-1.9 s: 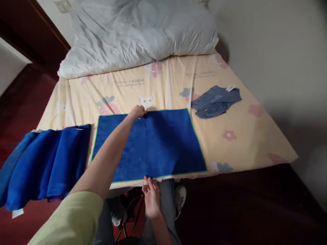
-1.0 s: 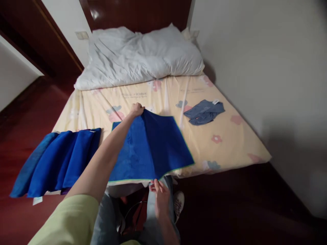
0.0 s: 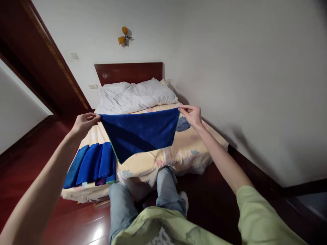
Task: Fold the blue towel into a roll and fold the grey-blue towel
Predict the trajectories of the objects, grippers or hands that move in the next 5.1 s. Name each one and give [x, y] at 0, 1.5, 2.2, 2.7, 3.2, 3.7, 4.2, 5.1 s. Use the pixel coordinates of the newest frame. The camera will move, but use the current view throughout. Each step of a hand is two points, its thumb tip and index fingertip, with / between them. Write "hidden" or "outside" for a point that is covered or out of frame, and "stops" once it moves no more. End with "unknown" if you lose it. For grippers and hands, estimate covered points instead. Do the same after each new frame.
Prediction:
blue towel with green trim: [141, 132] [138, 153] [137, 123] [143, 149] [144, 150] [144, 151] [145, 153] [144, 150]
left hand: [102, 117]/[100, 117] [95, 149]/[93, 149] [104, 124]/[107, 123] [123, 171]/[127, 171] [124, 168]/[125, 166] unknown
right hand: [178, 108]/[178, 107] [176, 134]/[177, 132] [167, 118]/[167, 118] [166, 155]/[167, 156] [166, 154]/[167, 154] [160, 141]/[160, 141] [157, 136]/[157, 136] [152, 139]/[152, 136]

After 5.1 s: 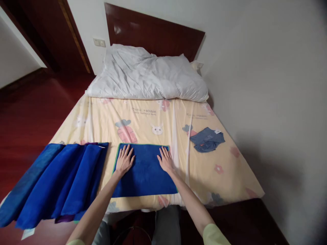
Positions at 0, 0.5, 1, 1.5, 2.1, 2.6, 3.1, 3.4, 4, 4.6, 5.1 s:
blue towel with green trim: [145, 169] [142, 169] [143, 171] [143, 171] [143, 175] [144, 178] [144, 175] stops
left hand: [133, 154]/[132, 147] [123, 184]/[123, 172] [110, 199]/[117, 187] [103, 197]/[113, 189] [102, 203]/[112, 193] [102, 205]/[111, 196] [106, 195]/[107, 194] [106, 191]/[107, 192] [107, 190]/[107, 193] [107, 191]/[108, 194] [106, 189]/[107, 191]
right hand: [159, 153]/[160, 147] [163, 180]/[164, 169] [168, 194]/[164, 185] [174, 192]/[166, 187] [177, 197]/[171, 190] [179, 199]/[173, 190] [176, 190]/[176, 191] [176, 185]/[175, 187] [176, 183]/[174, 184] [176, 182]/[174, 181] [178, 181]/[175, 179]

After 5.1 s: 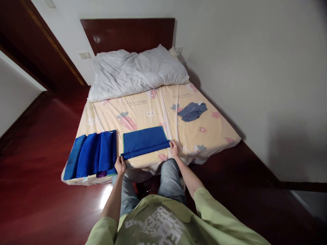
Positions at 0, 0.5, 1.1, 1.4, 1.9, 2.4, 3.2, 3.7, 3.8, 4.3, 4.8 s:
blue towel with green trim: [145, 142] [145, 142] [144, 142] [144, 142] [146, 150] stops
left hand: [122, 156]/[123, 158] [124, 155]/[124, 157] [131, 160]/[134, 153] [128, 160]/[132, 151] [125, 171]/[131, 161] [124, 169]/[129, 161] [124, 157]/[124, 157] [124, 156]/[124, 157] [124, 156]/[124, 157] [125, 157]/[124, 157] [130, 162]/[130, 157]
right hand: [170, 142]/[169, 143] [168, 142]/[168, 143] [166, 150]/[161, 145] [168, 148]/[162, 142] [172, 156]/[165, 152] [172, 155]/[166, 151] [170, 146]/[170, 147] [169, 145]/[170, 147] [169, 145]/[170, 147] [169, 146]/[171, 148] [169, 153]/[165, 147]

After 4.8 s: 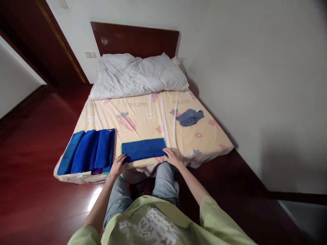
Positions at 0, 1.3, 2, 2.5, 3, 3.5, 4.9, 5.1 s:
left hand: [126, 161]/[127, 156] [121, 159]/[121, 157] [122, 155]/[121, 154] [122, 155]/[121, 154] [122, 155]/[119, 152] [121, 156]/[121, 152] [121, 163]/[125, 156] [122, 157]/[123, 154]
right hand: [166, 155]/[162, 149] [166, 150]/[166, 149] [164, 147]/[166, 147] [164, 146]/[166, 147] [164, 147]/[166, 145] [165, 148]/[164, 144] [166, 153]/[163, 149] [165, 150]/[163, 147]

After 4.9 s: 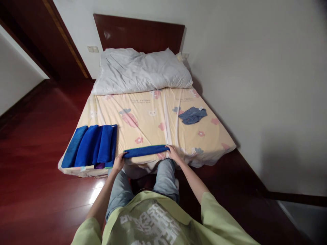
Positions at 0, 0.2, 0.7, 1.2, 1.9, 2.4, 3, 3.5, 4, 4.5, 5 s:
blue towel with green trim: [147, 151] [146, 149] [145, 145] [145, 145] [145, 146] [147, 166] [110, 152] [97, 150] [99, 146] stops
left hand: [123, 159]/[127, 152] [124, 153]/[125, 150] [125, 148]/[123, 145] [125, 149]/[127, 144] [126, 152]/[129, 149] [130, 190]/[134, 186] [103, 181]/[107, 175] [95, 175]/[99, 169] [110, 194]/[117, 185] [127, 182]/[132, 181] [144, 151]/[145, 152]
right hand: [168, 150]/[164, 146] [166, 147]/[165, 144] [165, 144]/[166, 140] [165, 143]/[165, 139] [166, 146]/[161, 144] [163, 147]/[159, 147] [123, 126]/[120, 127] unknown

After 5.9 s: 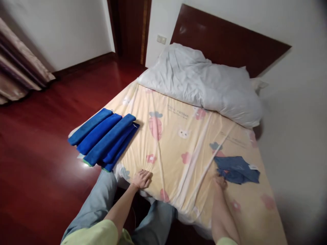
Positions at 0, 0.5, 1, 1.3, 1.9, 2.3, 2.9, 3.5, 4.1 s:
grey-blue towel: [212, 179] [201, 189] [195, 205] [172, 195] [171, 231] [182, 216] [198, 225] [192, 219] [170, 179]
left hand: [148, 178]/[149, 176] [149, 179]/[149, 177] [134, 221]/[141, 218] outside/[154, 239] [129, 225]/[130, 224] [106, 211]/[112, 207] [109, 244]/[102, 238] [111, 192]/[117, 189] [89, 149]/[96, 141]

